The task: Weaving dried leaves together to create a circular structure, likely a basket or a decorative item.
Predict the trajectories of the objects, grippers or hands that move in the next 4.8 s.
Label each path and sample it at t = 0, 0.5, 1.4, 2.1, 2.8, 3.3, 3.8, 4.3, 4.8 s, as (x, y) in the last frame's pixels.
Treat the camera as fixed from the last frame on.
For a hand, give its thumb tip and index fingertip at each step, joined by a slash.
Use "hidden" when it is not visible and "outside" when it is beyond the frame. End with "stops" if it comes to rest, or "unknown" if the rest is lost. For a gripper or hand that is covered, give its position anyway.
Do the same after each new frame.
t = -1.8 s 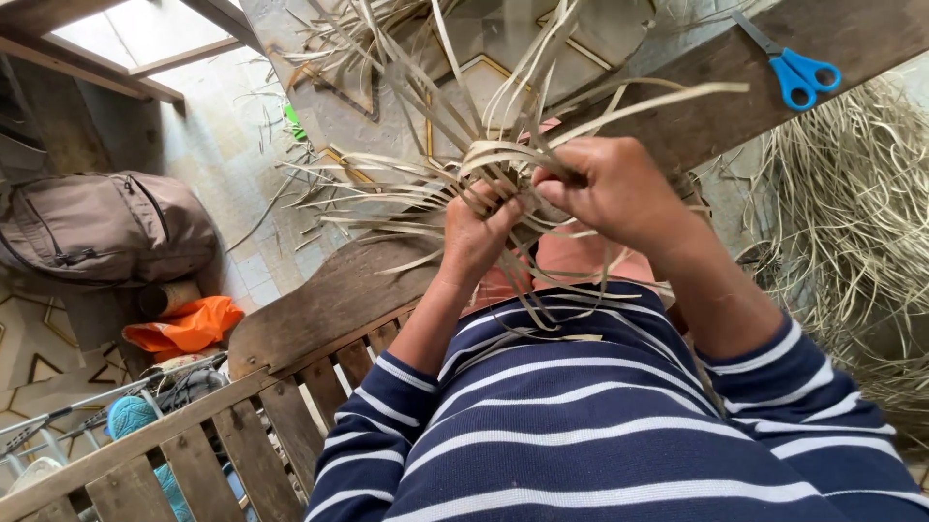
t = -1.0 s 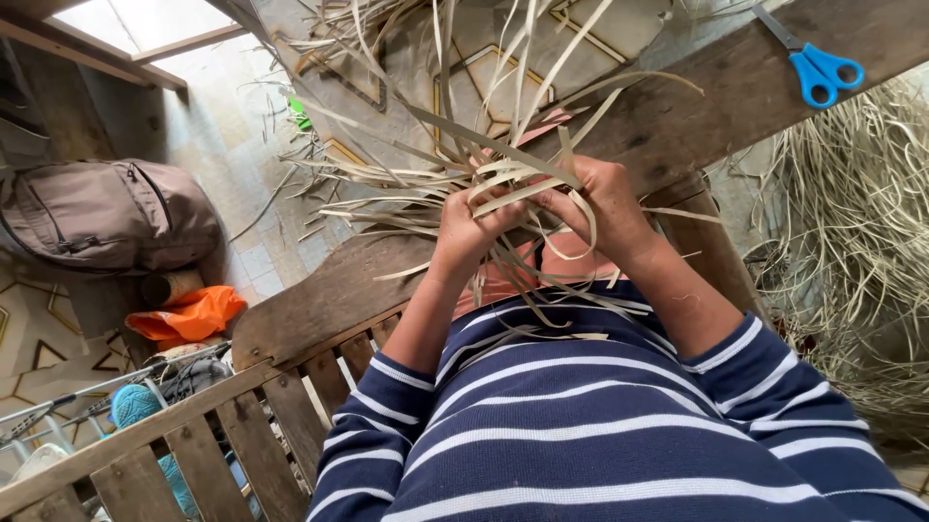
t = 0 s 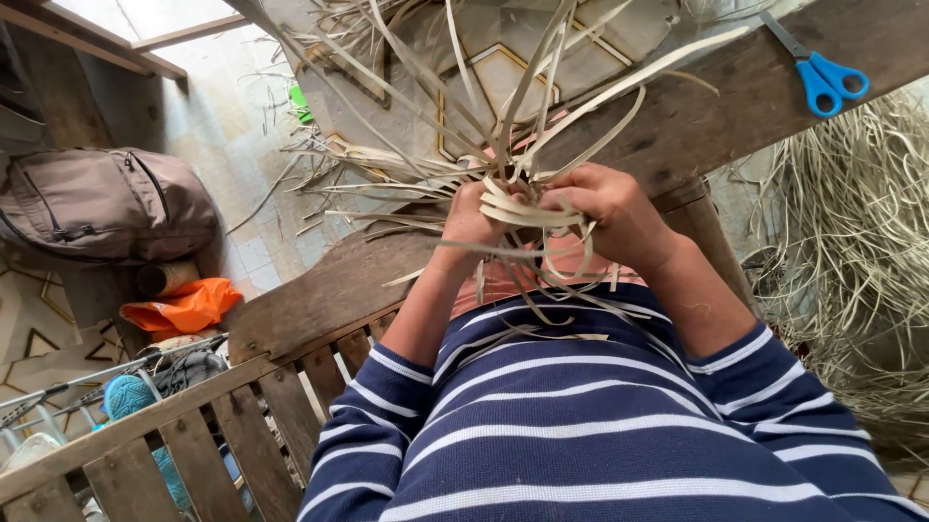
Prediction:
partly woven dried leaf piece: (520, 188) (534, 191) stops
left hand: (527, 197)/(521, 207) (553, 212)/(550, 206) (561, 195)/(552, 205) (559, 196)/(552, 203) (538, 207)/(539, 198) (547, 205)/(541, 209) (545, 200)/(532, 213) (547, 199)/(537, 214) (561, 213)/(561, 205)
right hand: (541, 209)/(540, 209) (551, 199)/(567, 206) (569, 192)/(578, 195) (561, 194)/(561, 198) (550, 197)/(559, 192) (551, 204)/(557, 194) (546, 196)/(553, 194) (550, 223)/(548, 209) (550, 194)/(565, 204)

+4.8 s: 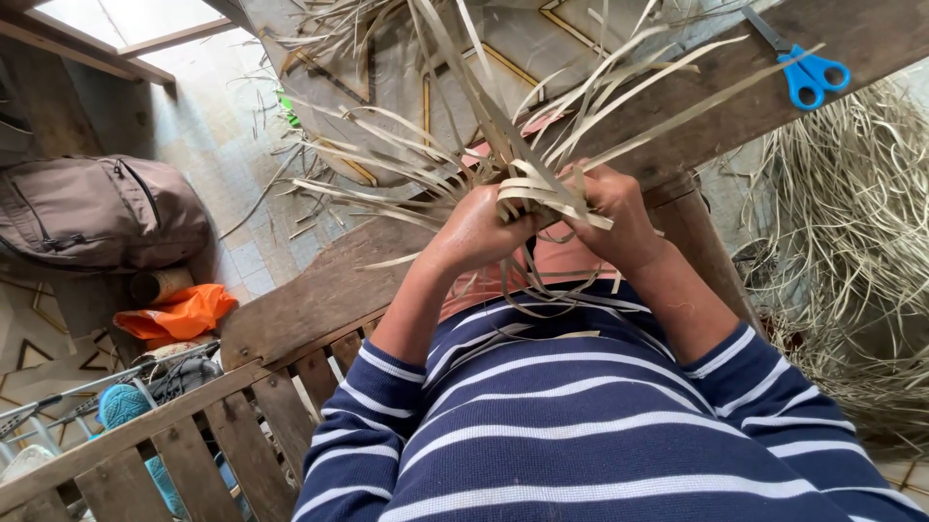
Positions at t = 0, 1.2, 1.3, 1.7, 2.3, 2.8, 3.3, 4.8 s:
partly woven dried leaf piece: (525, 188) (504, 192) (501, 191) (491, 183) (499, 188) (486, 188) (480, 178) (472, 172)
left hand: (550, 214)/(550, 206) (536, 204)/(514, 223) (537, 197)/(513, 220) (509, 219)/(504, 226) (515, 207)/(505, 212) (503, 213)/(504, 205) (496, 201)/(489, 214) (504, 190)/(495, 194)
right hand: (539, 195)/(555, 205) (517, 201)/(531, 179) (509, 200)/(523, 181) (491, 179)/(499, 166) (536, 225)/(558, 221) (760, 220)/(736, 250) (770, 94)/(695, 137) (484, 176)/(491, 169)

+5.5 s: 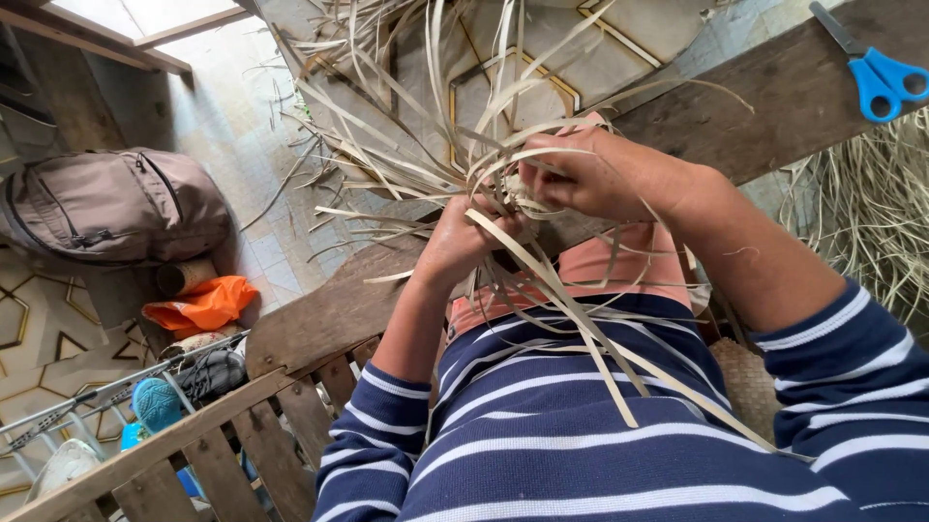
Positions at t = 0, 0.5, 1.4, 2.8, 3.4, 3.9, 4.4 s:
partly woven dried leaf piece: (508, 193) (509, 190) (519, 201) (492, 220) (506, 193) (533, 190) (535, 209)
left hand: (530, 223)/(524, 222) (533, 207)/(525, 216) (532, 221)/(533, 223) (475, 242)/(479, 229) (476, 204)/(489, 193) (246, 186)/(250, 180) (501, 233)/(500, 204)
right hand: (533, 199)/(540, 186) (558, 230)/(564, 165) (810, 213)/(667, 174) (523, 222)/(519, 212) (525, 190)/(527, 165) (554, 195)/(547, 171) (589, 186)/(587, 183)

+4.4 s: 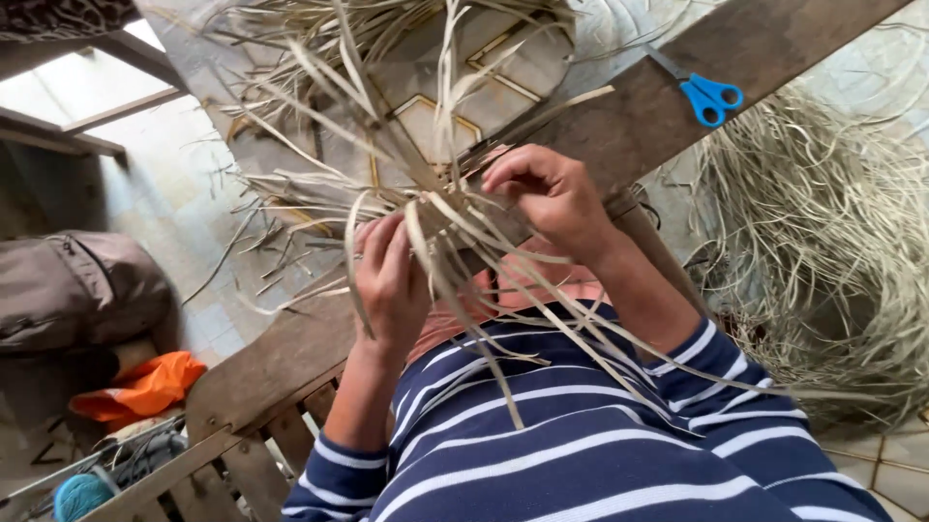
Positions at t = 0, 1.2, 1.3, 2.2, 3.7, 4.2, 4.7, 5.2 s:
partly woven dried leaf piece: (447, 215) (448, 199) (447, 198) (442, 202) (436, 206) (432, 203) (439, 198) (443, 194)
left hand: (422, 241)/(416, 213) (459, 212)/(452, 233) (467, 219)/(455, 230) (456, 211)/(451, 218) (468, 212)/(417, 155) (442, 222)/(426, 217) (444, 223)/(442, 221) (445, 226)/(443, 223)
right hand: (490, 189)/(485, 186) (383, 165)/(333, 116) (376, 92)/(345, 63) (466, 188)/(455, 191) (460, 202)/(423, 201) (451, 206)/(456, 204) (463, 199)/(457, 199) (471, 173)/(451, 182)

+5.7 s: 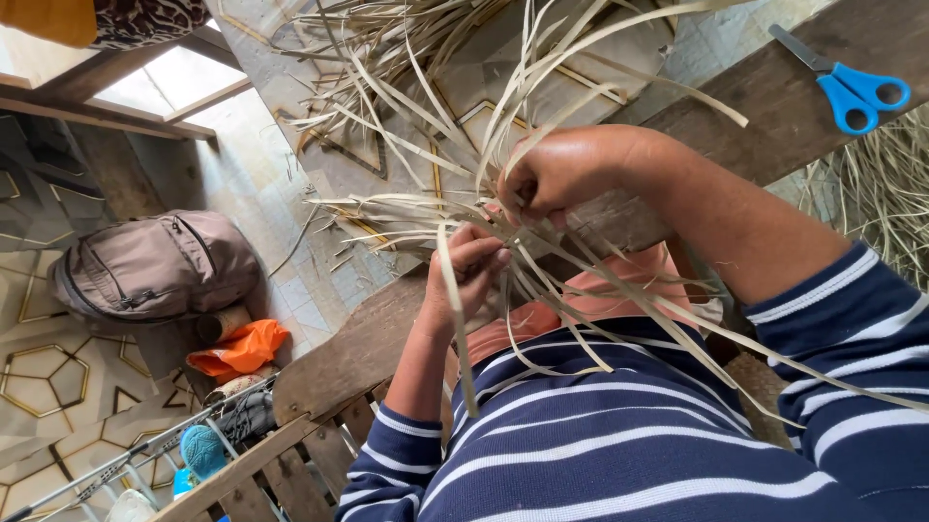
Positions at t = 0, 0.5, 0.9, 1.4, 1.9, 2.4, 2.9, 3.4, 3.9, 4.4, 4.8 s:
partly woven dried leaf piece: (501, 222) (510, 218) (518, 211) (526, 210) (525, 210) (526, 207) (531, 207) (523, 211) (521, 223) (522, 232) (519, 233)
left hand: (509, 251)/(505, 250) (525, 247)/(522, 251) (532, 245)/(529, 246) (536, 240)/(531, 244) (538, 237)/(528, 245) (543, 235)/(536, 237) (520, 230)/(538, 226) (534, 228)/(528, 234) (525, 248)/(521, 247) (520, 255)/(514, 258) (524, 257)/(516, 253)
right hand: (531, 223)/(524, 229) (533, 227)/(529, 225) (536, 228)/(531, 229) (539, 226)/(541, 225) (551, 213)/(542, 221) (545, 217)/(541, 218) (555, 219)/(549, 224) (532, 219)/(536, 225) (488, 137)/(461, 105) (541, 208)/(533, 210) (551, 226)/(518, 211)

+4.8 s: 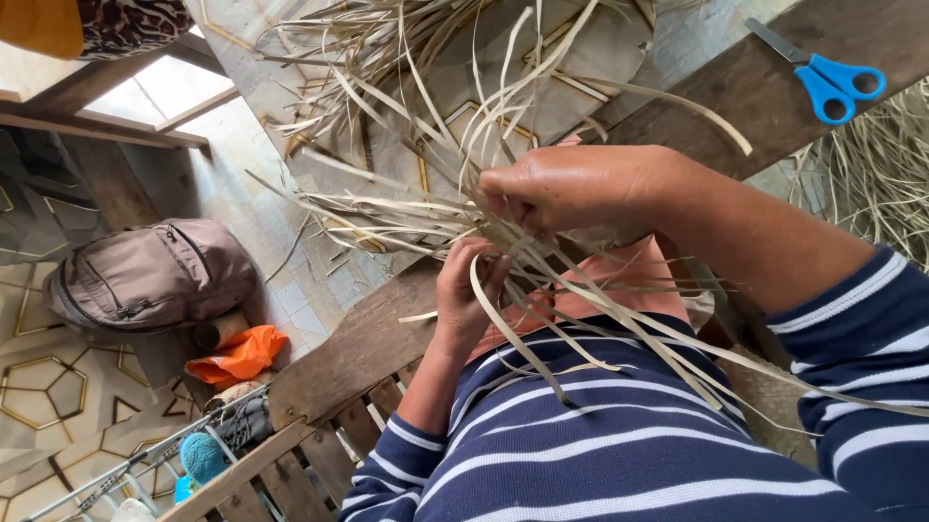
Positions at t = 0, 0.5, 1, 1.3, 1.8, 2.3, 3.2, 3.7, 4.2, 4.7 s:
partly woven dried leaf piece: (502, 232) (508, 226) (517, 224) (520, 220) (517, 219) (518, 221) (522, 219) (518, 222) (514, 226) (515, 231)
left hand: (509, 255)/(500, 252) (522, 254)/(518, 252) (528, 257)/(530, 250) (531, 253)/(530, 246) (529, 250)/(527, 243) (532, 254)/(529, 248) (533, 252)/(532, 243) (531, 251)/(529, 242) (529, 250)/(529, 244) (501, 257)/(514, 253)
right hand: (533, 224)/(500, 210) (545, 228)/(520, 209) (554, 217)/(537, 202) (557, 217)/(541, 203) (552, 218)/(517, 199) (553, 214)/(528, 200) (555, 222)/(546, 211) (547, 222)/(541, 210) (534, 245)/(532, 221) (539, 250)/(542, 236)

